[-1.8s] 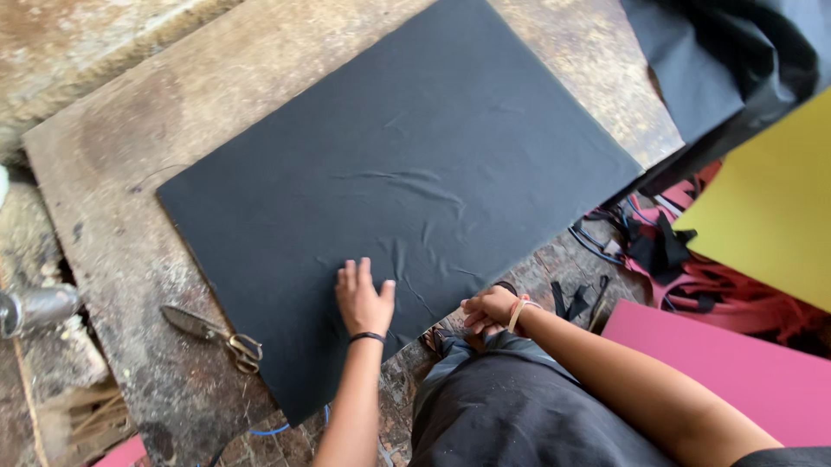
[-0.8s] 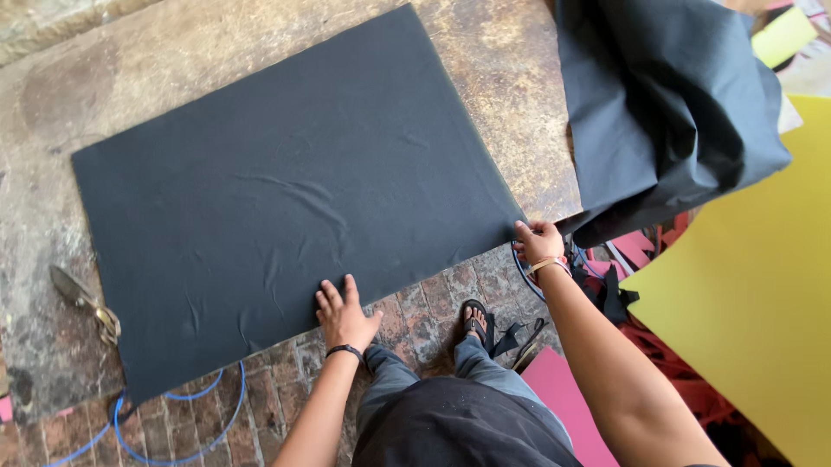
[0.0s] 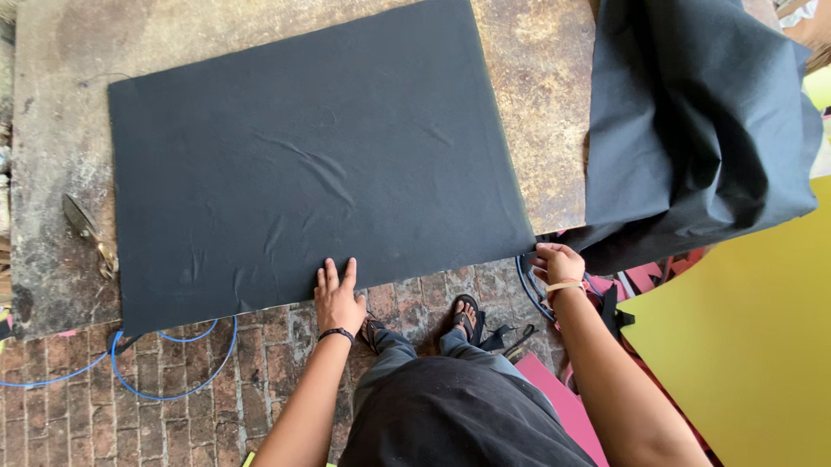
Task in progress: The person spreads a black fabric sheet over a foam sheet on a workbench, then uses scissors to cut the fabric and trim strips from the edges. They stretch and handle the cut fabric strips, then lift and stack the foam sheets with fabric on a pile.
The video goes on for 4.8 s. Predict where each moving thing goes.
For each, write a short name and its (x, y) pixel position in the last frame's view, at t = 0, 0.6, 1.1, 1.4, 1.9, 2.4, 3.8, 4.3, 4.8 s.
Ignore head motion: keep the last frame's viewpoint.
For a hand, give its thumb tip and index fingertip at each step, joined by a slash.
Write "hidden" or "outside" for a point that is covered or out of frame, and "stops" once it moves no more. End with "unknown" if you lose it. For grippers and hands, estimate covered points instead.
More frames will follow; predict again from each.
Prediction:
large metal scissors: (92, 233) (92, 233) (92, 233) (104, 228) (220, 201) (513, 299) (528, 328) stops
left hand: (360, 295)/(350, 257) (312, 294)/(300, 276) (146, 253)/(115, 253) (154, 239)/(125, 237) (264, 214)/(265, 223) (490, 298)/(494, 269) (444, 294)/(466, 266) (442, 305)/(463, 271) (442, 303)/(464, 270)
right hand: (538, 243)/(541, 244) (427, 215)/(431, 219) (291, 224)/(296, 225) (274, 240)/(277, 242) (274, 263)/(274, 254) (484, 338)/(494, 343) (504, 363)/(524, 375) (502, 357)/(519, 371) (505, 351)/(517, 365)

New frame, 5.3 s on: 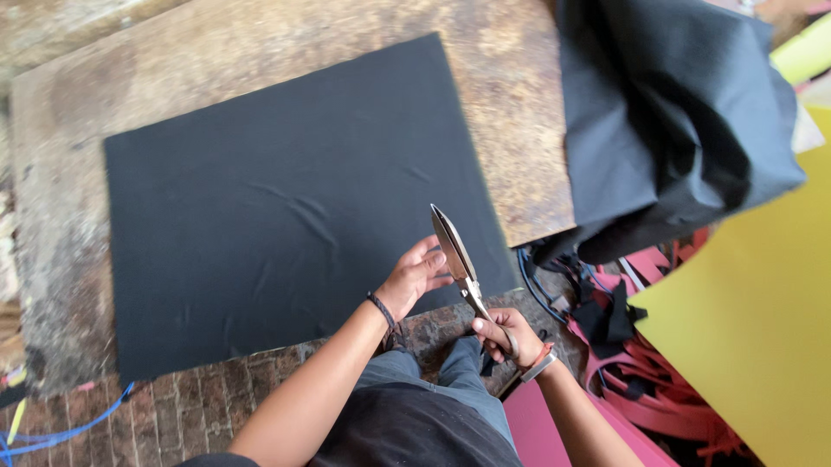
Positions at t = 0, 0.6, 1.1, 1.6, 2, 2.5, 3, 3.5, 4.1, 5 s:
yellow foam sheet covered with black fabric: (296, 214) (296, 214) (296, 214) (296, 214) (296, 214) (296, 214) (304, 220) (392, 323) outside outside
large metal scissors: (469, 285) (264, 320) (190, 290) (92, 295) (55, 288) (61, 307) stops
left hand: (444, 256)/(450, 243) (215, 250)/(212, 241) (103, 300)/(111, 296) (59, 341)/(67, 340) (51, 354)/(62, 348) (153, 355)/(154, 360) (200, 406)/(210, 366) (191, 416)/(221, 419) outside outside
right hand: (475, 320)/(481, 339) (321, 348)/(336, 367) (234, 314)/(260, 320) (136, 314)/(156, 322) (99, 318)/(113, 308) (286, 368)/(301, 368) (317, 322)/(326, 322) (352, 440)/(353, 432) outside outside

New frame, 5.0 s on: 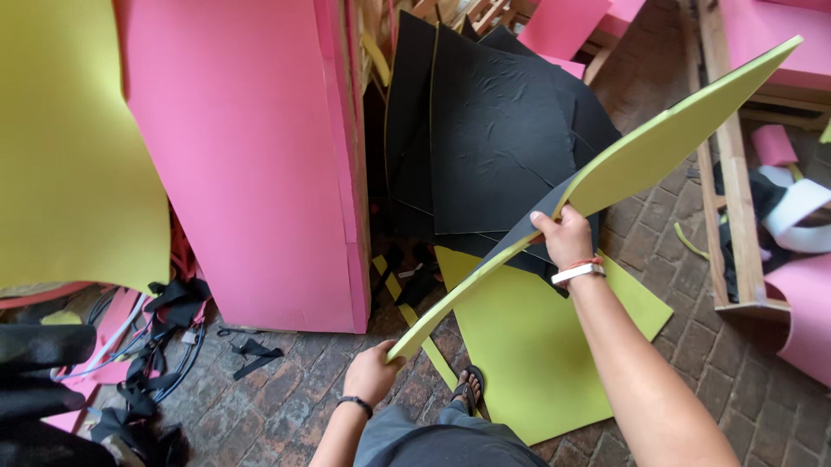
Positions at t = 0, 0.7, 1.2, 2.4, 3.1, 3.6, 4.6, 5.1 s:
yellow foam sheet covered with black fabric: (565, 208) (490, 114) (462, 79) (456, 164) (456, 164) (456, 164) hidden hidden
large black fabric sheet: (39, 376) (39, 376) (39, 376) (39, 376) (39, 376) (39, 376) outside outside
left hand: (403, 357)/(397, 343) (424, 180)/(428, 183) (455, 109)/(456, 108) (347, 330)/(345, 320) outside outside outside outside
right hand: (535, 214)/(536, 210) (458, 131)/(458, 123) (479, 206)/(489, 203) (468, 266)/(464, 267) (237, 367)/(235, 368) (86, 430)/(90, 426) outside outside

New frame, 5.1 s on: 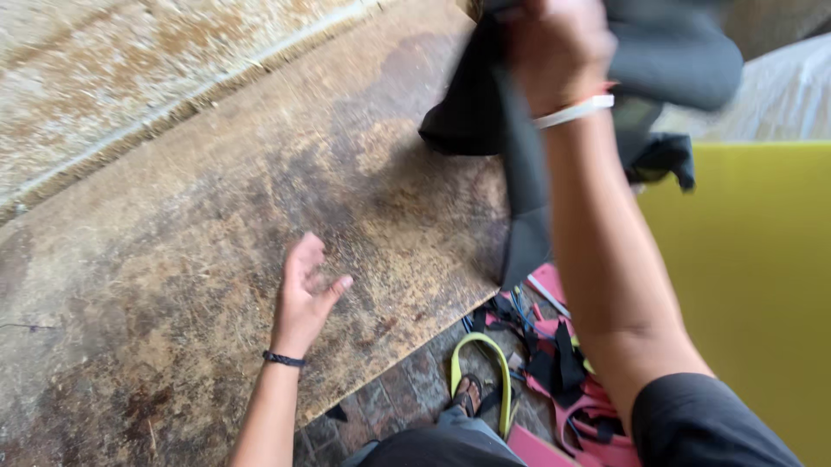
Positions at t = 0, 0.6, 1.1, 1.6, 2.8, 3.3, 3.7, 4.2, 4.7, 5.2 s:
large metal scissors: outside outside outside outside outside outside (149, 445) (395, 349) (334, 366) (257, 396)
large black fabric sheet: (571, 91) (285, 249) (279, 274) (235, 243) (164, 309) (164, 309) (164, 309) (230, 271) (225, 267) (217, 261)
left hand: (349, 279)/(309, 237) (42, 287)/(8, 294) (259, 353)/(235, 329) (243, 418)/(254, 415) outside outside (187, 442)/(201, 442) (326, 398)/(307, 394) (304, 399)/(305, 398) (297, 407)/(300, 406)
right hand: (546, 17)/(514, 5) (323, 288)/(335, 268) (329, 285)/(329, 269) unknown

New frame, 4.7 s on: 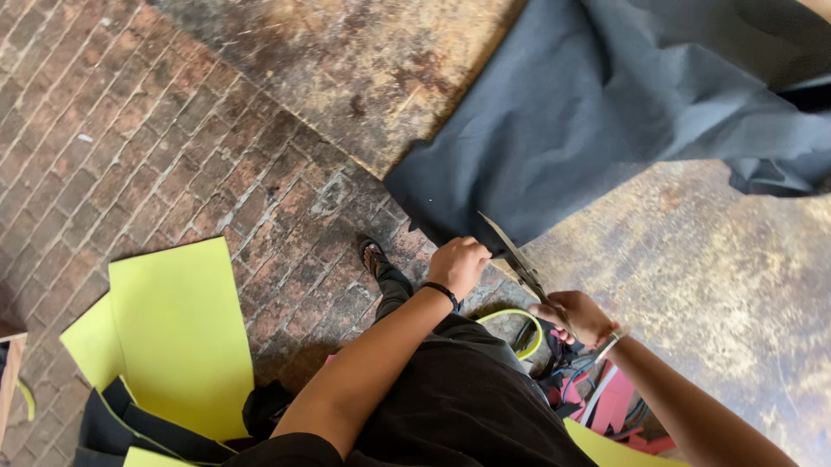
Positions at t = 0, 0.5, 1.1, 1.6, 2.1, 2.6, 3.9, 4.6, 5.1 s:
large metal scissors: (526, 274) (484, 221) (454, 193) (396, 139) (389, 62) (379, 46) stops
large black fabric sheet: (610, 104) (615, 91) (602, 76) (609, 117) stops
black fabric strip: hidden hidden (426, 212) (309, 179) (197, 130) (129, 12) outside (101, 112) (111, 205)
left hand: (485, 258)/(485, 259) (480, 260)/(481, 262) (453, 278)/(451, 270) (223, 161)/(213, 159) (121, 87)/(134, 84) outside outside (68, 53)/outside (108, 152)/(103, 122)
right hand: (531, 309)/(538, 318) (491, 249)/(501, 264) (460, 219)/(475, 239) (397, 168)/(410, 188) (379, 84)/(390, 101) outside (81, 0)/outside (142, 148)/(161, 136) (126, 216)/(152, 186)

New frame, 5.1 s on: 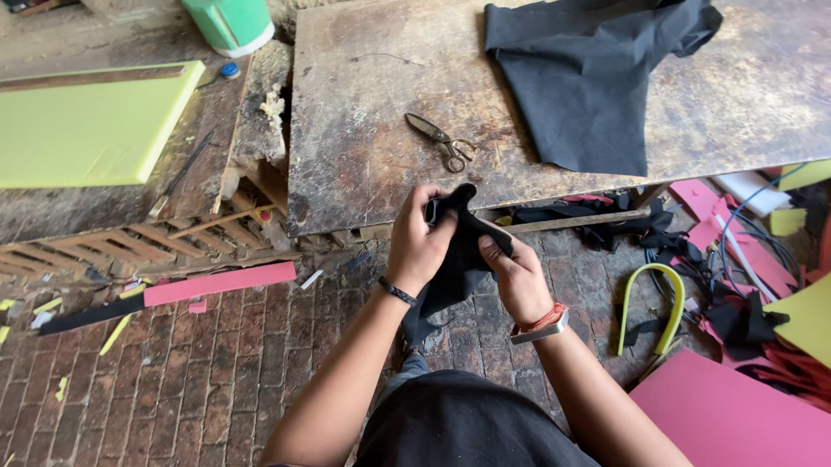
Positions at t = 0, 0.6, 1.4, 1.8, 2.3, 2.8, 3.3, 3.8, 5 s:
large metal scissors: (441, 139) (441, 139) (441, 139) (441, 139) (441, 139) (441, 139) (441, 139) (450, 151) (425, 168)
black fabric strip: (461, 253) (473, 220) (491, 209) (527, 189) (540, 162) (396, 196) (361, 106) (364, 152) (373, 168)
left hand: (447, 214)/(441, 192) (448, 178)/(433, 175) (483, 188)/(468, 179) (518, 192)/(516, 177) (542, 203)/(540, 201) (402, 204)/(387, 204) (368, 86)/(364, 92) (360, 137)/(370, 153) (377, 152)/(379, 163)
right hand: (486, 238)/(471, 225) (490, 211)/(480, 208) (512, 220)/(509, 213) (495, 223)/(507, 194) (558, 135)/(542, 133) (531, 267)/(530, 271) (370, 185)/(376, 184) (462, 181)/(470, 160) (447, 184)/(452, 205)

